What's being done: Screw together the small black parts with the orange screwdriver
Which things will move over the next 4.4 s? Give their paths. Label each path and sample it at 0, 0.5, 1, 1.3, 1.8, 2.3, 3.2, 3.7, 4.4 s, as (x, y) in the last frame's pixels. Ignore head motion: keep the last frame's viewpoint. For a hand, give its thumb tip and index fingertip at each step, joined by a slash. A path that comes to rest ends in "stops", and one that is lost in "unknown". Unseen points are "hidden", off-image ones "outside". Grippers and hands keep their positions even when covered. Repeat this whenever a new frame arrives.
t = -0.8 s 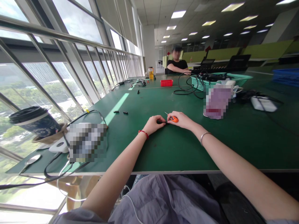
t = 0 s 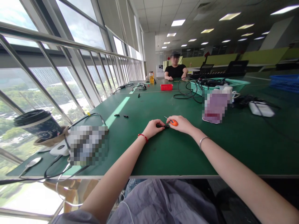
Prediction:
orange screwdriver: (173, 122) (175, 111) (179, 110) (178, 111) (179, 112) (180, 112) (178, 113) (180, 114) (177, 111)
right hand: (171, 126)/(167, 124) (171, 115)/(172, 116) (174, 110)/(178, 111) (173, 111)/(177, 112) (173, 110)/(176, 110) (173, 112)/(176, 108) (171, 112)/(173, 113) (172, 112)/(174, 110) (171, 114)/(174, 105)

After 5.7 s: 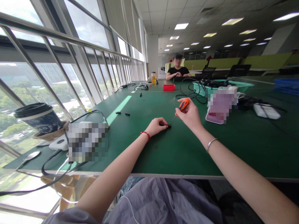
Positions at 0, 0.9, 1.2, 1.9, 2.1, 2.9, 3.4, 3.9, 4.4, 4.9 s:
right hand: (176, 110)/(178, 104) (174, 110)/(176, 109) (174, 110)/(180, 99) (173, 109)/(177, 110) (174, 110)/(175, 108) (175, 108)/(180, 105) (175, 110)/(180, 101) (175, 110)/(179, 101) (176, 109)/(178, 102) (175, 107)/(178, 111)

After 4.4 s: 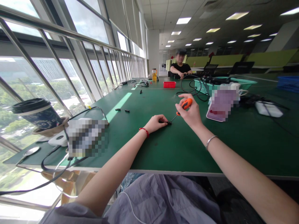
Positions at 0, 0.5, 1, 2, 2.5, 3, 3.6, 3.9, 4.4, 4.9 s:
right hand: (176, 106)/(179, 99) (175, 104)/(178, 107) (175, 103)/(179, 105) (175, 106)/(178, 100) (173, 108)/(178, 99) (174, 109)/(177, 100) (172, 109)/(176, 100) (173, 108)/(174, 106) (174, 106)/(178, 110) (169, 109)/(175, 114)

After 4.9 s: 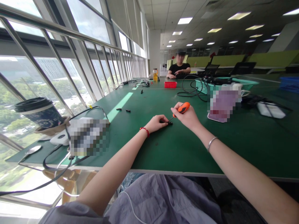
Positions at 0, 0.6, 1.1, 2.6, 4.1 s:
right hand: (170, 109)/(176, 114) (173, 107)/(175, 107) (172, 106)/(176, 102) (174, 106)/(178, 97) (172, 108)/(178, 96)

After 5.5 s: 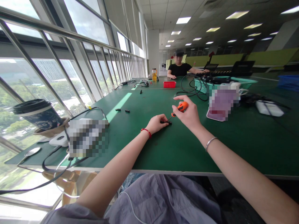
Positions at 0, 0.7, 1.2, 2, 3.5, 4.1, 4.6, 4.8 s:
right hand: (173, 108)/(174, 100) (172, 108)/(177, 97) (173, 108)/(176, 99) (170, 109)/(174, 102) (172, 109)/(173, 99) (172, 109)/(175, 97) (172, 109)/(172, 102) (170, 112)/(174, 94)

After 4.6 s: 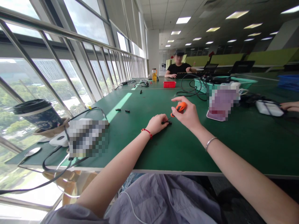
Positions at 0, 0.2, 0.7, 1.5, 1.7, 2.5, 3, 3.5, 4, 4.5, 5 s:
orange screwdriver: (178, 110) (179, 113) (176, 107) (195, 103) (184, 107) (173, 118) (172, 121) (171, 123) (180, 112) (182, 112) (173, 121)
left hand: (167, 124)/(167, 124) (167, 124)/(167, 123) (167, 124)/(167, 123) (168, 124)/(167, 124) (167, 124)/(167, 123) (167, 124)/(166, 122) (162, 120)/(165, 120) (162, 123)/(165, 124) (167, 125)/(166, 124) stops
right hand: (172, 109)/(172, 102) (170, 112)/(174, 94) (170, 111)/(175, 94) (190, 95)/(185, 101) (178, 106)/(177, 107) (170, 121)/(170, 120) (170, 126)/(170, 125) (168, 128)/(170, 126) (175, 116)/(177, 116) (178, 115)/(178, 116) (169, 127)/(169, 126)

